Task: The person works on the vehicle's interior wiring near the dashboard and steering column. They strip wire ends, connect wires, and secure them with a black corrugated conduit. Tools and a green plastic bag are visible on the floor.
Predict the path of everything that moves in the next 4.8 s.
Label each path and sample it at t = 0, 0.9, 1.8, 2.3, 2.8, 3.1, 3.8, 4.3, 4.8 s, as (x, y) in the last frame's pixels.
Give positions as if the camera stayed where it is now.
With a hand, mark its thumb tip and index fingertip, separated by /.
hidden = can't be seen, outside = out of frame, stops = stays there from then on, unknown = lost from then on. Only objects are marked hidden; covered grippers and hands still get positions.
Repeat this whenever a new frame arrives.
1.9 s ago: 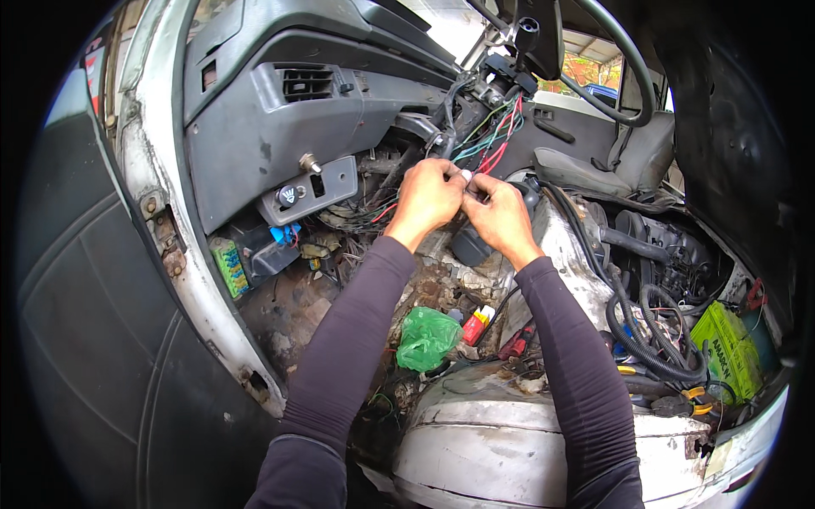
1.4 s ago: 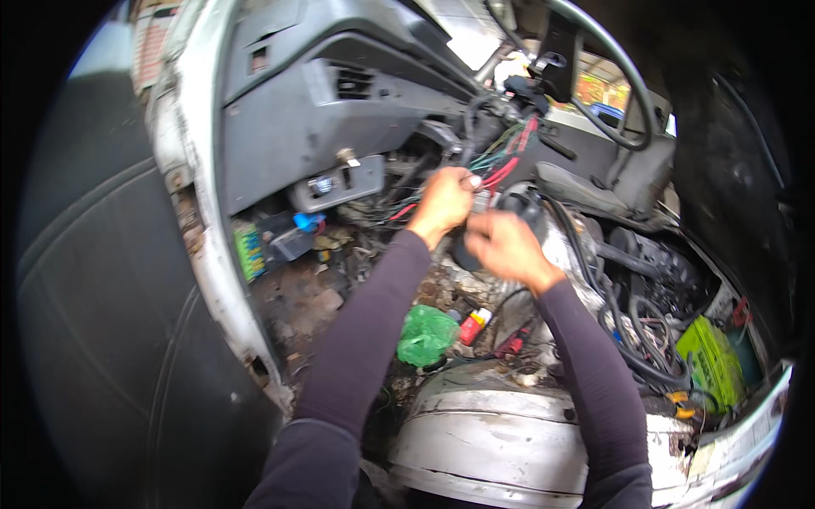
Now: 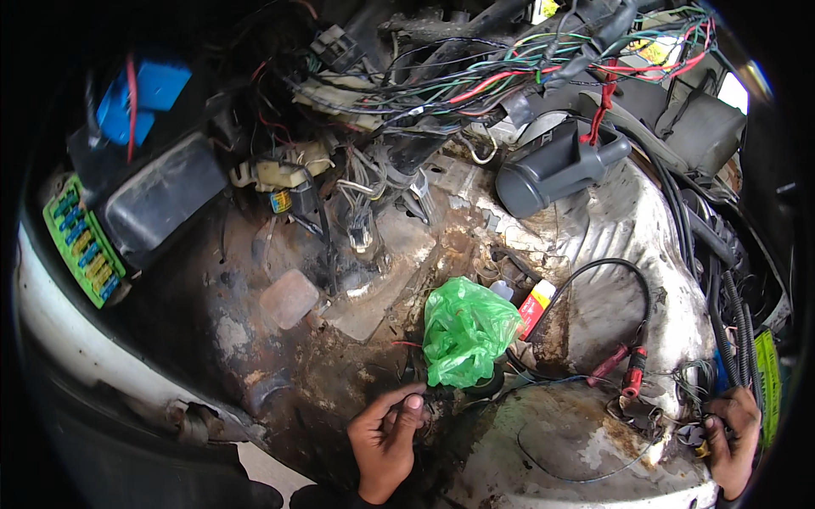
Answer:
bundle of colored wires: (509, 84) (538, 77) (552, 84) (571, 62) (568, 65) (572, 63) (574, 63) (575, 61) (570, 66)
left hand: (419, 400)/(419, 387) (468, 69)/(463, 67) (471, 77)/(480, 72) (474, 39)/(490, 37) (472, 35)/(487, 42) (485, 44)/(498, 54) (497, 44)/(499, 57) (512, 46)/(503, 68) (503, 45)/(504, 69)
right hand: (708, 426)/(713, 418) (704, 430)/(708, 417) (724, 393)/(718, 382) (564, 32)/(519, 18) (517, 58)/(517, 54) (520, 58)/(534, 49) (519, 43)/(517, 63) (557, 23)/(544, 56) (532, 56)/(516, 67)

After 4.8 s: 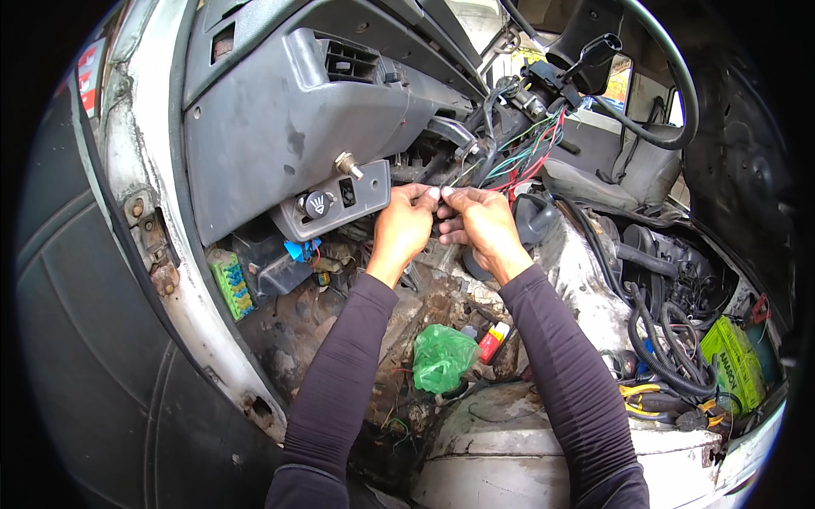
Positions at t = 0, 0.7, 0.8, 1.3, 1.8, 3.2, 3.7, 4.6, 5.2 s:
bundle of colored wires: (489, 176) (491, 174) (493, 174) (493, 174) (493, 174) (484, 180) (479, 178) stops
left hand: (434, 190)/(438, 200) (435, 182)/(433, 189) (433, 185)/(430, 185) (430, 190)/(436, 193) (426, 189)/(429, 193) (423, 203)/(430, 207) (413, 201)/(419, 205) (415, 210)/(420, 205) (416, 211)/(419, 207)
right hand: (447, 195)/(441, 201) (464, 176)/(447, 194) (456, 181)/(445, 197) (438, 197)/(441, 203) (448, 187)/(441, 195) (427, 203)/(433, 217) (436, 191)/(427, 209) (419, 224)/(428, 223) (429, 204)/(420, 214)

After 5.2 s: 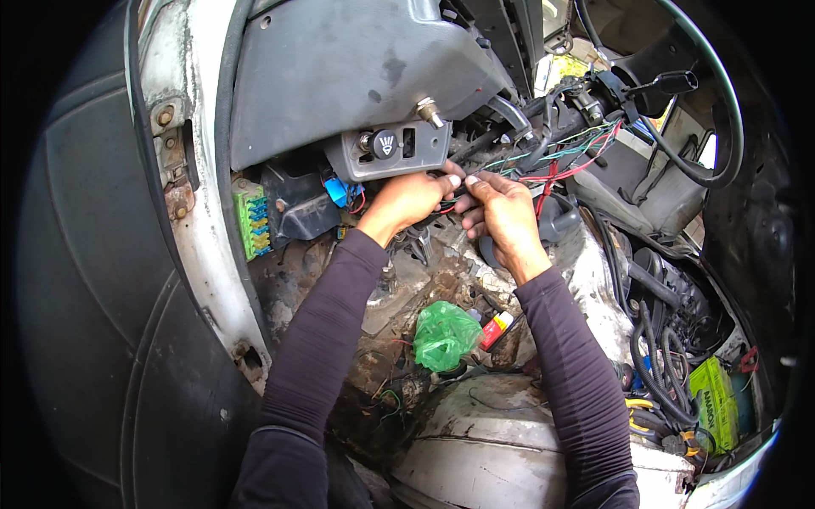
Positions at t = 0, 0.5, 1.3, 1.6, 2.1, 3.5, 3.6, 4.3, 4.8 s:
left hand: (457, 183)/(458, 180) (454, 177)/(458, 179) (453, 176)/(456, 179) (447, 169)/(449, 168) (448, 166)/(447, 168) (446, 173)/(448, 173) (444, 173)/(448, 171) (452, 181)/(452, 187) (446, 171)/(448, 176)
right hand: (472, 178)/(460, 186) (457, 184)/(462, 194) (480, 167)/(467, 173) (453, 171)/(462, 195) (448, 184)/(459, 190) (444, 193)/(447, 195) (442, 194)/(445, 195) (464, 179)/(457, 183) (440, 188)/(446, 196)

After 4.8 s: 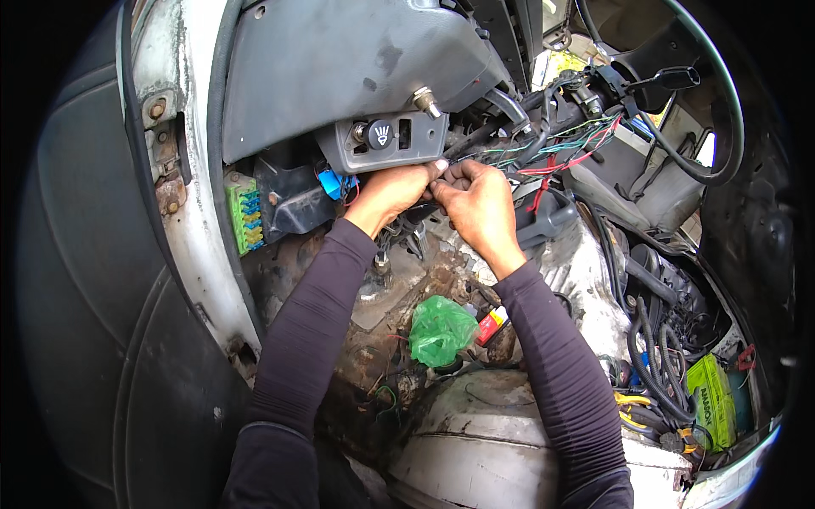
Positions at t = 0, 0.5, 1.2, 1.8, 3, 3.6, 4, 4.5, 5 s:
bundle of colored wires: (521, 160) (521, 159) (521, 160) (520, 159) (520, 158) (521, 158) (520, 159) (517, 158) (507, 169)
left hand: (443, 164)/(444, 169) (445, 170)/(448, 168) (444, 167)/(440, 166) (441, 175)/(442, 176) (441, 166)/(438, 166) (447, 163)/(440, 169) (434, 164)/(435, 159) (433, 155)/(418, 152) (399, 342)/(393, 336)
right hand: (436, 181)/(442, 190) (461, 167)/(452, 174) (467, 162)/(460, 171) (452, 170)/(455, 187) (462, 161)/(461, 171) (461, 161)/(460, 174) (442, 163)/(437, 171) (449, 169)/(451, 182) (454, 176)/(454, 187)

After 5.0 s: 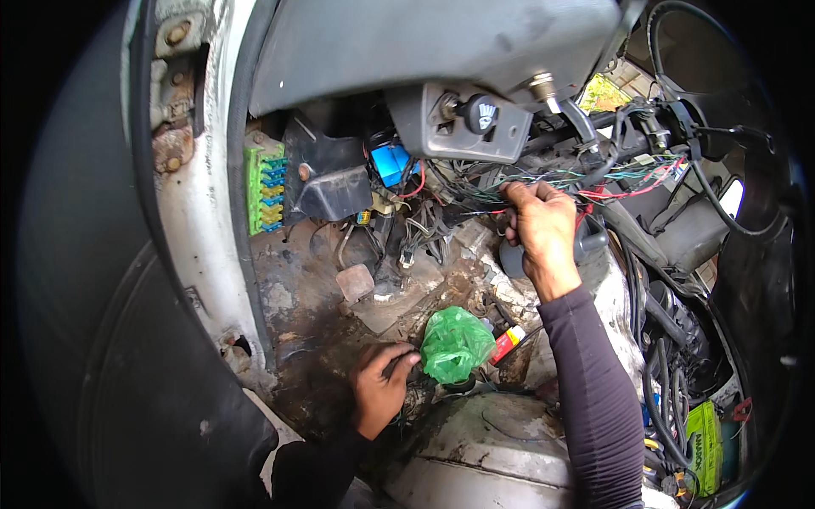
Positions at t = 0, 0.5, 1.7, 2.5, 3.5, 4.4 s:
thin black corrugated conduit: (675, 388) (675, 388) (675, 388) (675, 388) (675, 388) (694, 375)
thick black corrugated conduit: (655, 422) (655, 422) (655, 422) (655, 422) (655, 422) (652, 401)
left hand: (414, 354)/(409, 347) (398, 365)/(397, 356) (365, 349)/(364, 341) (407, 356)/(406, 343) (625, 366)/(642, 352) (615, 320)/(642, 306)
right hand: (508, 183)/(505, 195) (502, 218)/(509, 209) (486, 269)/(494, 206) (612, 399)/(613, 386) (707, 387)/(705, 379) (684, 411)/(682, 406)

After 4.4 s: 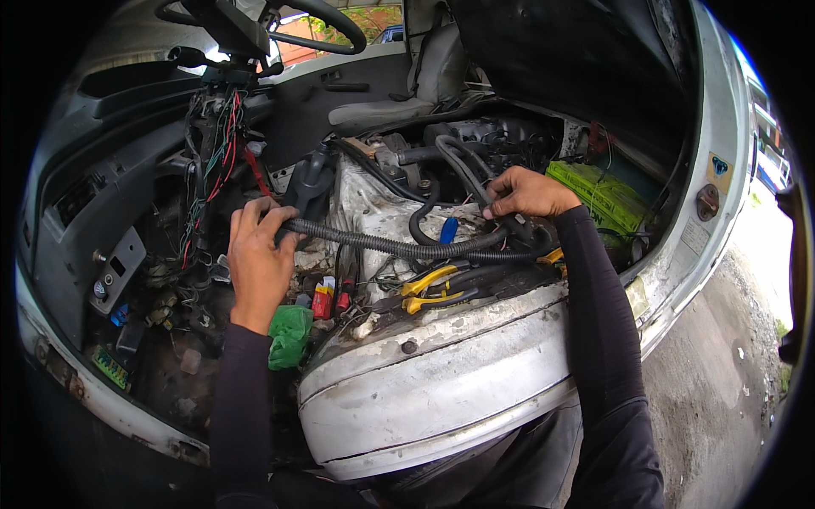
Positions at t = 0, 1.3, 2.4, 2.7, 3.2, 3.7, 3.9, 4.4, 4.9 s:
bundle of colored wires: (210, 187) (210, 187) (221, 142) (230, 149) (230, 156) (232, 161) (232, 160) (219, 199) (214, 191)
thin black corrugated conduit: (469, 172) (357, 244) (392, 191) (394, 192) (341, 236) (336, 239) (322, 224) (316, 210) (316, 234)
thick black corrugated conduit: (395, 247) (489, 251) stops
left hand: (290, 238)/(290, 212) (227, 161)/(206, 130) (223, 136)/(233, 138) (226, 161)/(231, 150) (229, 168)/(226, 155) (228, 170)/(226, 151) (231, 170)/(226, 153) (243, 166)/(234, 154) (207, 242)/(184, 209)
right hand: (484, 208)/(487, 203) (275, 172)/(278, 165) (269, 160)/(277, 157) (258, 165)/(262, 153) (247, 157)/(255, 161) (238, 160)/(248, 160) (237, 158)/(248, 160) (246, 150)/(258, 151) (248, 168)/(261, 160)

